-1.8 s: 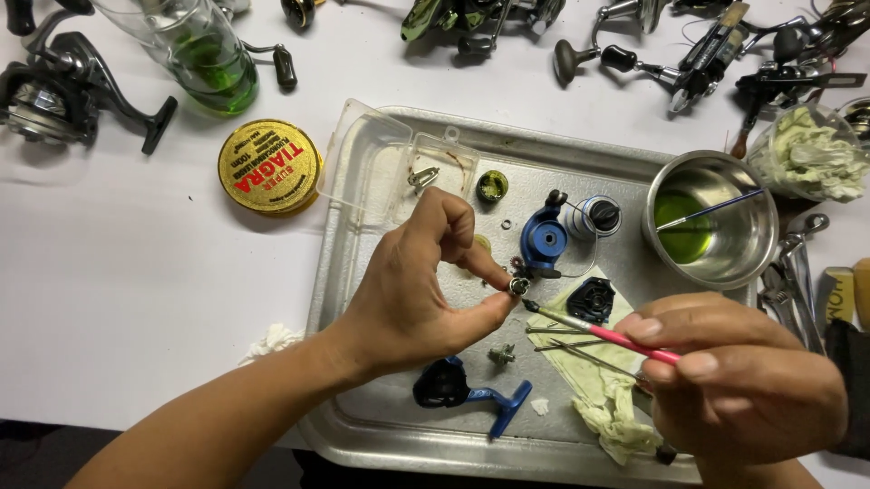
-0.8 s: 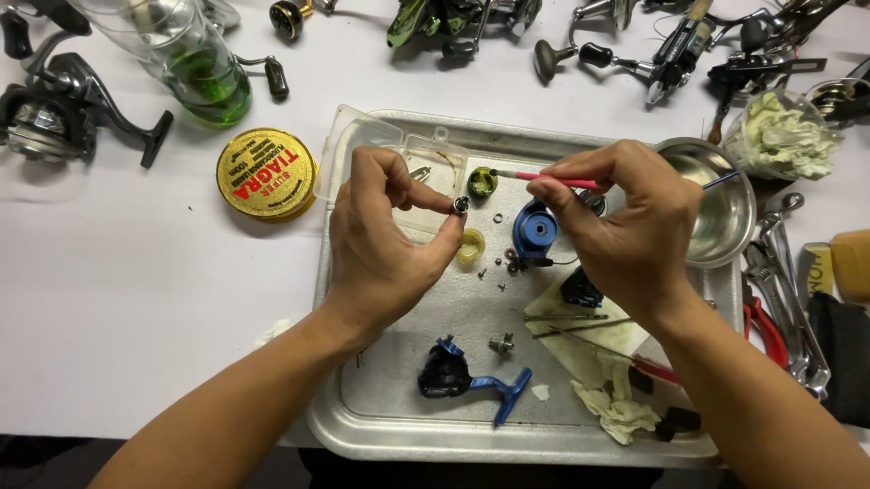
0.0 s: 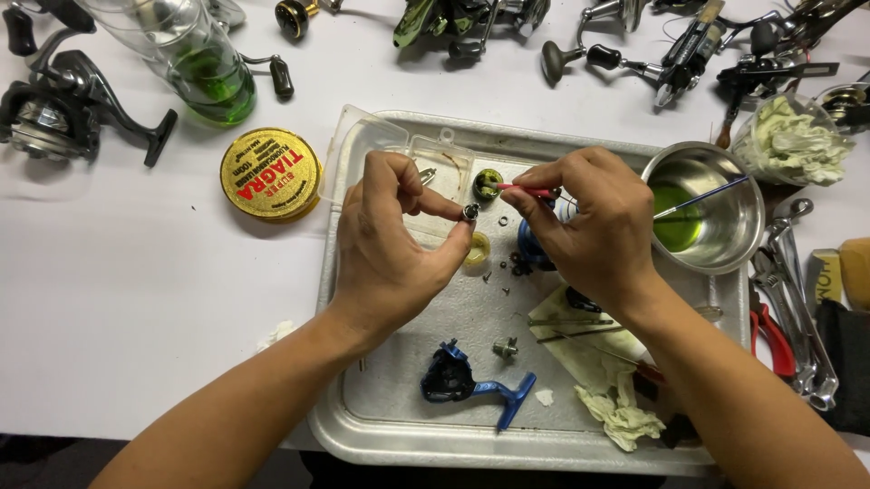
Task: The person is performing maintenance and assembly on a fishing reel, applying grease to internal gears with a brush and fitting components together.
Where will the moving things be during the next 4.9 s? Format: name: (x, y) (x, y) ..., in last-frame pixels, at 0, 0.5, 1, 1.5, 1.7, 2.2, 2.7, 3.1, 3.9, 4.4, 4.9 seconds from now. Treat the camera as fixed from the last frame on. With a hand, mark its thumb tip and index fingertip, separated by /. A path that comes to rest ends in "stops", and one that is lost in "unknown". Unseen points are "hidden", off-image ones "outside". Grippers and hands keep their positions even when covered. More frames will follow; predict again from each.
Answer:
pink-handled paintbrush: (541, 193) (553, 171) (585, 150) (600, 216) (594, 218) (602, 224) (604, 234) (605, 247) (671, 231) (642, 234) (643, 242)
small metal pinion gear: (470, 212) (470, 213) (472, 214) (484, 224) (484, 225) (488, 228) (494, 232) (499, 236) (510, 251) (517, 260) (519, 263)
left hand: (463, 224)/(417, 197) (464, 226)/(416, 193) (465, 228)/(420, 192) (475, 239)/(432, 203) (474, 241)/(430, 203) (477, 243)/(437, 207) (480, 243)/(446, 215) (486, 245)/(450, 216) (496, 253)/(454, 229) (505, 256)/(457, 241) (511, 258)/(459, 243)
right hand: (502, 191)/(527, 189) (525, 168)/(533, 165) (592, 127)/(604, 128) (613, 213)/(635, 203) (602, 219)/(626, 207) (596, 225)/(626, 220) (602, 237)/(629, 231) (598, 254)/(628, 247) (694, 219)/(719, 214) (647, 225)/(670, 222) (650, 230)/(682, 229)

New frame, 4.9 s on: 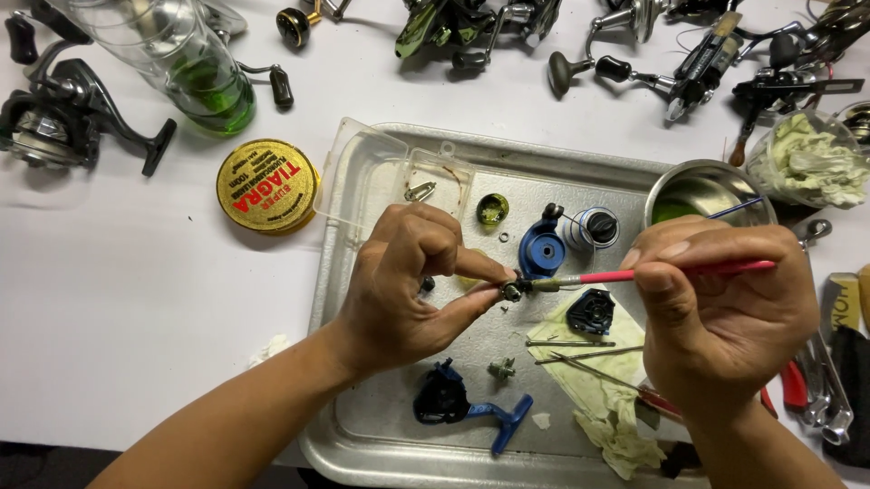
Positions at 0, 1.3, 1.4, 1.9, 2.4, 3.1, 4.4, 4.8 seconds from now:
pink-handled paintbrush: (642, 274) (633, 255) (641, 257) (605, 260) (609, 254) (659, 244) (558, 203) (605, 203)
small metal pinion gear: (511, 291) (518, 318) (518, 318) (519, 323) (521, 320) (516, 310) (506, 294) (504, 292)
left hand: (505, 283)/(449, 270) (509, 312)/(470, 284) (509, 312)/(469, 284) (510, 314)/(473, 289) (512, 318)/(476, 288) (501, 308)/(476, 272) (491, 300)/(480, 261) (490, 298)/(476, 260)
right hand: (649, 263)/(683, 263) (650, 262)/(663, 231) (657, 261)/(678, 230) (624, 251)/(632, 231) (613, 247)/(631, 227) (672, 248)/(707, 225) (539, 198)/(553, 192) (617, 196)/(635, 173)

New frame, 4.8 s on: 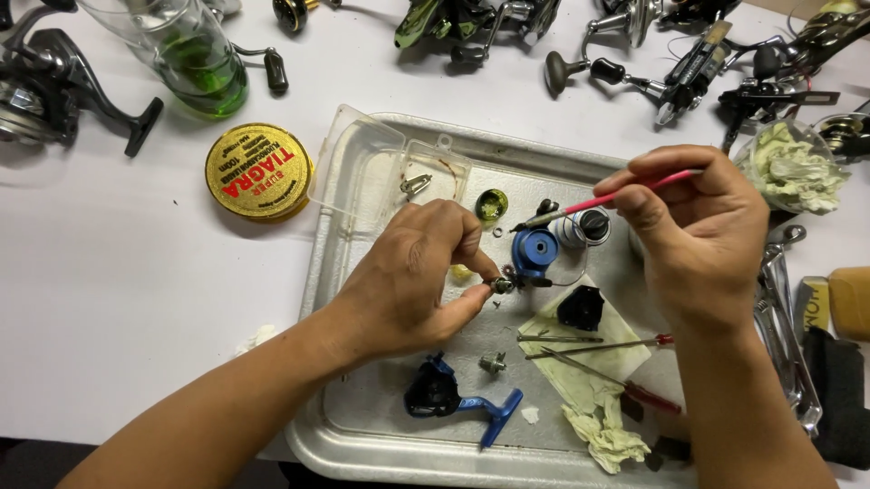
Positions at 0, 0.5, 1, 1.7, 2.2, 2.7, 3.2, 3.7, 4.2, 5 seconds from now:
pink-handled paintbrush: (604, 200) (604, 250) (597, 265) (612, 270) (612, 272) (606, 281) (607, 205) (546, 204) (552, 193) (600, 234)
right hand: (616, 193)/(633, 171) (616, 257)/(628, 212) (594, 277)/(605, 248) (614, 279)/(636, 258) (606, 279)/(628, 265) (610, 299)/(625, 282) (592, 210)/(618, 202) (525, 200)/(534, 204) (540, 190)/(554, 179) (624, 239)/(632, 198)

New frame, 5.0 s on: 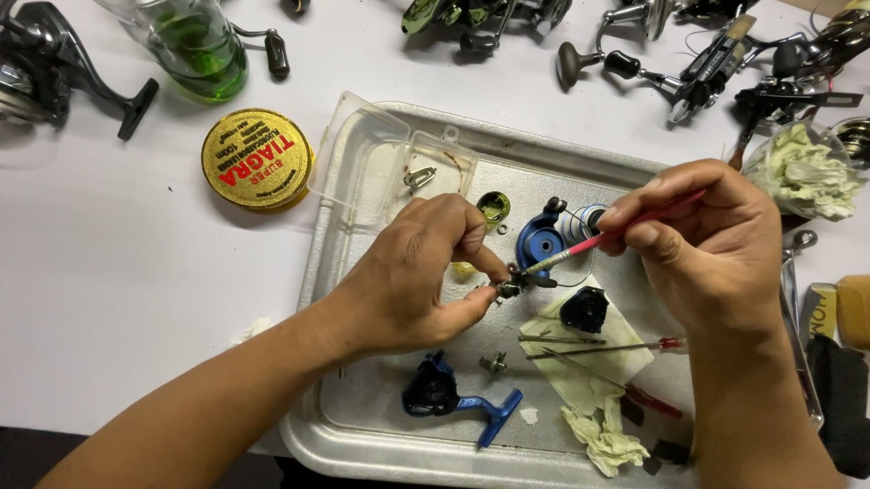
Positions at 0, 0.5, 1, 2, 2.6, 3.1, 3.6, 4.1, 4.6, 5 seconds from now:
pink-handled paintbrush: (612, 235) (610, 248) (609, 254) (613, 258) (613, 260) (648, 225) (631, 254) (609, 259) (617, 260) (607, 270)
small metal pinion gear: (507, 289) (508, 292) (508, 294) (509, 299) (511, 300) (510, 281) (493, 234) (495, 240) (494, 241) (497, 250)
left hand: (488, 290)/(474, 257) (490, 294)/(474, 257) (492, 296)/(477, 259) (485, 297)/(473, 263) (489, 298)/(475, 265) (494, 285)/(453, 245) (488, 252)/(426, 210) (491, 257)/(430, 214) (488, 255)/(426, 214) (489, 259)/(432, 222)
right hand: (637, 241)/(647, 199) (634, 253)/(647, 223) (627, 261)/(643, 239) (629, 270)/(648, 252) (632, 273)/(657, 251) (684, 234)/(718, 206) (652, 267)/(707, 256) (616, 274)/(659, 268) (627, 267)/(655, 272) (613, 278)/(643, 280)

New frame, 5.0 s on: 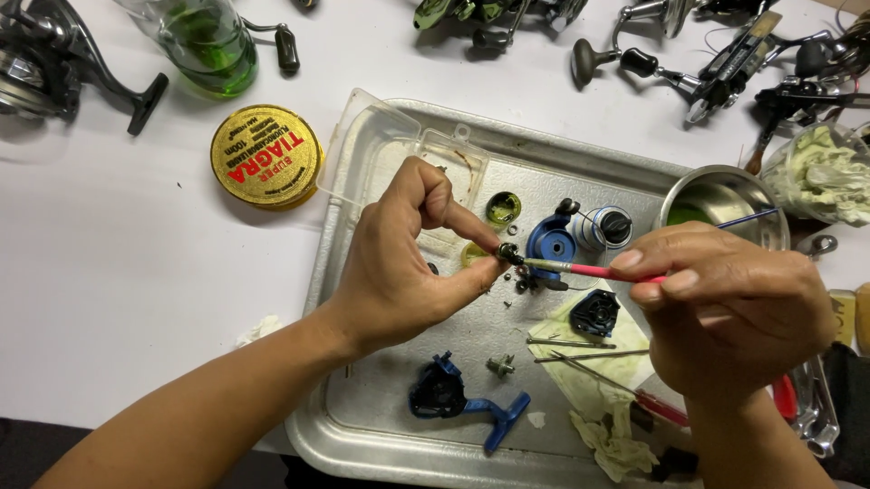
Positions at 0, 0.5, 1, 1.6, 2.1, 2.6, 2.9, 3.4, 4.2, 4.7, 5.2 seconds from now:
pink-handled paintbrush: (620, 274) (622, 275) (649, 260) (660, 254) (629, 286) (619, 289) (630, 289) (673, 263) (657, 275) (672, 272) (636, 274)
small metal pinion gear: (507, 253) (508, 254) (514, 265) (522, 282) (520, 282) (520, 286) (522, 287) (528, 292) (516, 257) (501, 233) (500, 243)
left hand: (498, 261)/(441, 222) (496, 262)/(439, 224) (499, 266)/(452, 236) (504, 280)/(466, 254) (500, 280)/(489, 247) (501, 282)/(488, 255) (500, 285)/(483, 260) (508, 286)/(466, 267) (503, 270)/(447, 226) (490, 250)/(446, 216) (485, 259)/(448, 220)
right hand: (626, 283)/(657, 286) (625, 282)/(661, 285) (664, 266)/(708, 266) (682, 252)/(748, 229) (643, 303)/(667, 286) (642, 298)/(640, 289) (650, 302)/(664, 288) (708, 264)/(763, 245) (664, 273)/(716, 269) (642, 268)/(694, 266) (619, 278)/(651, 274)

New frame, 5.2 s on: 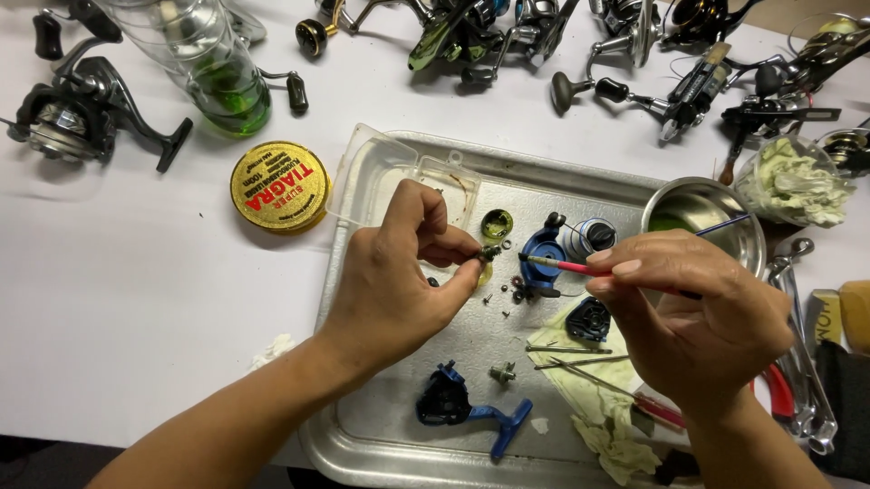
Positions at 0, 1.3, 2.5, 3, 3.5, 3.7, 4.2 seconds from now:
pink-handled paintbrush: (612, 273) (606, 292) (564, 311) (583, 312) (597, 298) (589, 307) (584, 313)
small metal pinion gear: (491, 253) (504, 253) (501, 259) (501, 262) (508, 270) (510, 267) (509, 261)
left hand: (479, 268)/(443, 234) (491, 269)/(430, 231) (486, 273)/(430, 243) (485, 275)/(439, 245) (486, 281)/(455, 257) (491, 280)/(451, 255) (494, 273)/(436, 246)
right hand: (598, 278)/(625, 272) (600, 302)/(632, 300) (566, 357)/(570, 339) (576, 336)/(613, 328) (600, 312)/(633, 314) (576, 329)/(613, 328) (565, 336)/(600, 329)

